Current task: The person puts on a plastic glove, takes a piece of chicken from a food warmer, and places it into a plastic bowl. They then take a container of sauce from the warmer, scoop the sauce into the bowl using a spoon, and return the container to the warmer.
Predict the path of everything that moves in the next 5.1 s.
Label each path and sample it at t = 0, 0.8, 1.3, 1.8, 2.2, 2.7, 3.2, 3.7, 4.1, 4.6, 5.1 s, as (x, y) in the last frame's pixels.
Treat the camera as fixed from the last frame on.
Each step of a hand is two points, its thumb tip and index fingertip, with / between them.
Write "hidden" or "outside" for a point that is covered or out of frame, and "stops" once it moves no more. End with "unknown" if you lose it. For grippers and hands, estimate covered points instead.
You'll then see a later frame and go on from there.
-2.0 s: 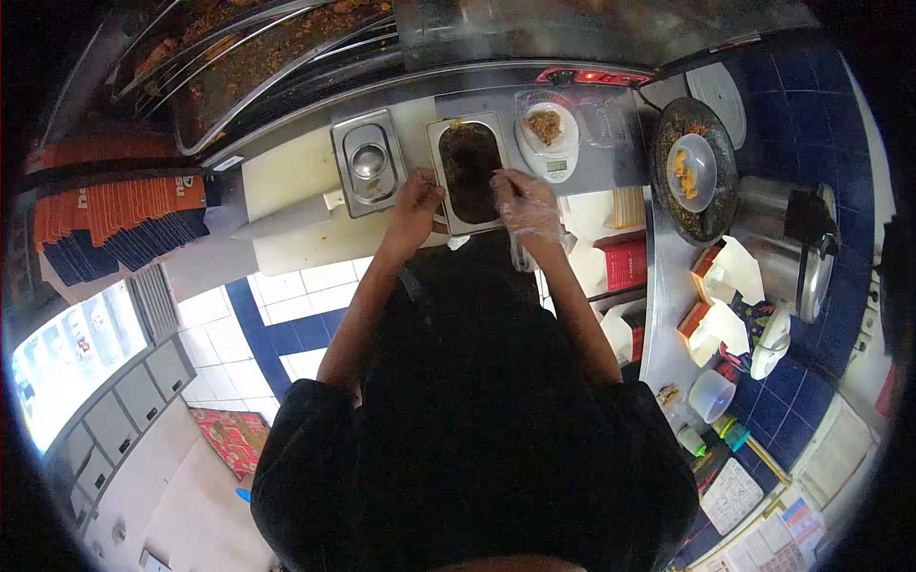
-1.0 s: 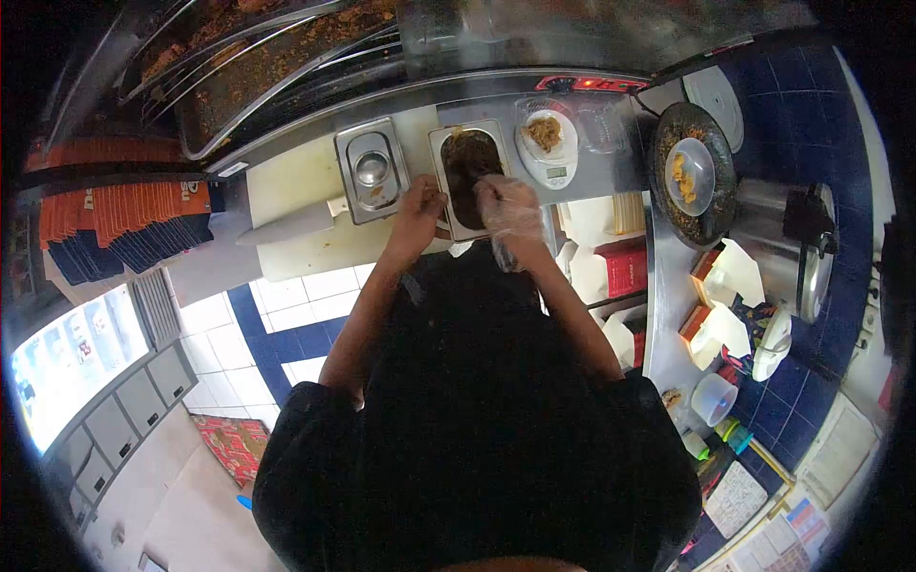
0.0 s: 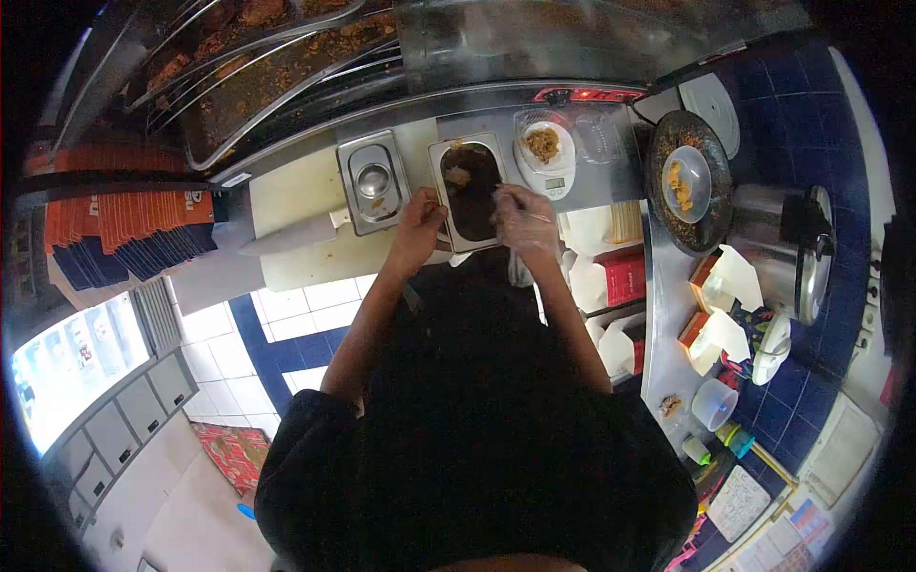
steel sauce container: (469, 190) (474, 192) (472, 191) (472, 191) (472, 191) (474, 184) (468, 203) (252, 162) (255, 168) (234, 141) (196, 147)
steel container lid: (372, 180) (372, 180) (372, 180) (380, 179) (387, 200) (474, 178) (464, 194) (237, 156) (230, 138) (205, 118) (196, 116)
black spoon: (469, 183) (575, 141) (483, 178) (477, 216) (478, 212) hidden hidden hidden hidden hidden hidden
left hand: (446, 208)/(446, 200) (444, 208)/(446, 201) (399, 206)/(392, 197) (348, 188)/(344, 192) (377, 208)/(365, 192) (526, 189)/(502, 161) (444, 221)/(434, 224) (185, 204)/(180, 209) (168, 173)/(172, 173) (179, 141)/(184, 139) (203, 117)/(203, 116)
right hand: (503, 197)/(497, 190) (585, 187)/(584, 165) (506, 208)/(504, 193) (488, 230)/(500, 214) (485, 240)/(491, 230) (529, 189)/(522, 196) (505, 207)/(501, 191) (290, 99)/(305, 113) (292, 87)/(307, 107) (313, 97)/(316, 111) (286, 102)/(291, 121)

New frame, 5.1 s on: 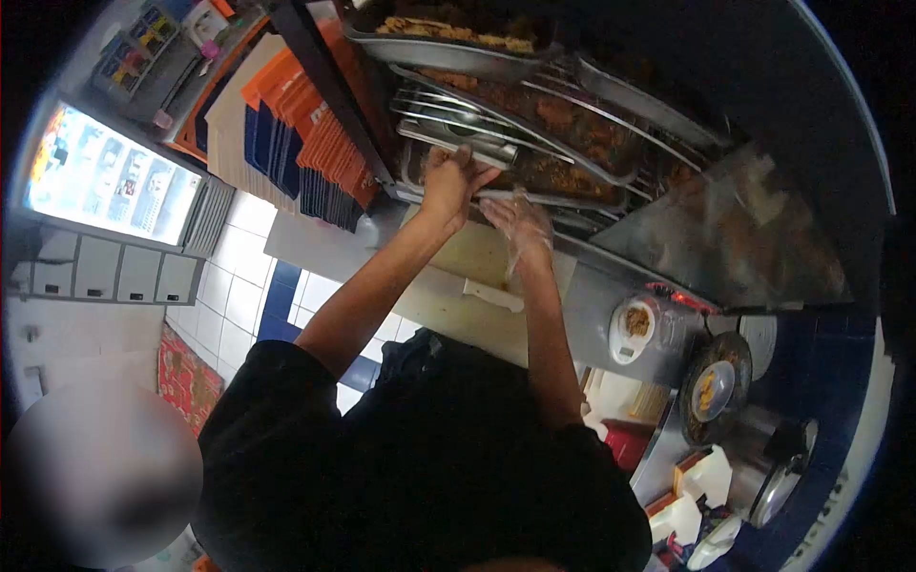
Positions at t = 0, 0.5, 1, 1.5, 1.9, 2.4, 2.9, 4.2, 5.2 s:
steel sauce container: (437, 160) (466, 152) (466, 152) (466, 152) (466, 152) (466, 152) (466, 152) hidden hidden
sliding glass warmer door: (730, 236) (730, 236) (730, 236) (730, 236) (730, 236) (730, 236) (706, 225) (632, 170) (646, 206)
clear plastic bowl with chicken: (637, 320) (637, 320) (637, 320) (637, 320) (637, 320) (637, 320) (637, 320) (637, 320) (624, 358)
left hand: (465, 148)/(465, 146) (507, 271)/(514, 259) (529, 296)/(528, 293) (536, 296)/(535, 293) (502, 309)/(513, 287) (518, 317)/(527, 298) (537, 320)/(547, 306) (618, 301)/(620, 287) (626, 363)/(631, 354)
right hand: (521, 190)/(504, 199) (540, 267)/(508, 268) (571, 341)/(555, 324) (616, 364)/(592, 350) (582, 353)/(578, 339) (563, 300)/(556, 295) (788, 310)/(800, 308) (702, 257)/(728, 237) (613, 433)/(614, 428)

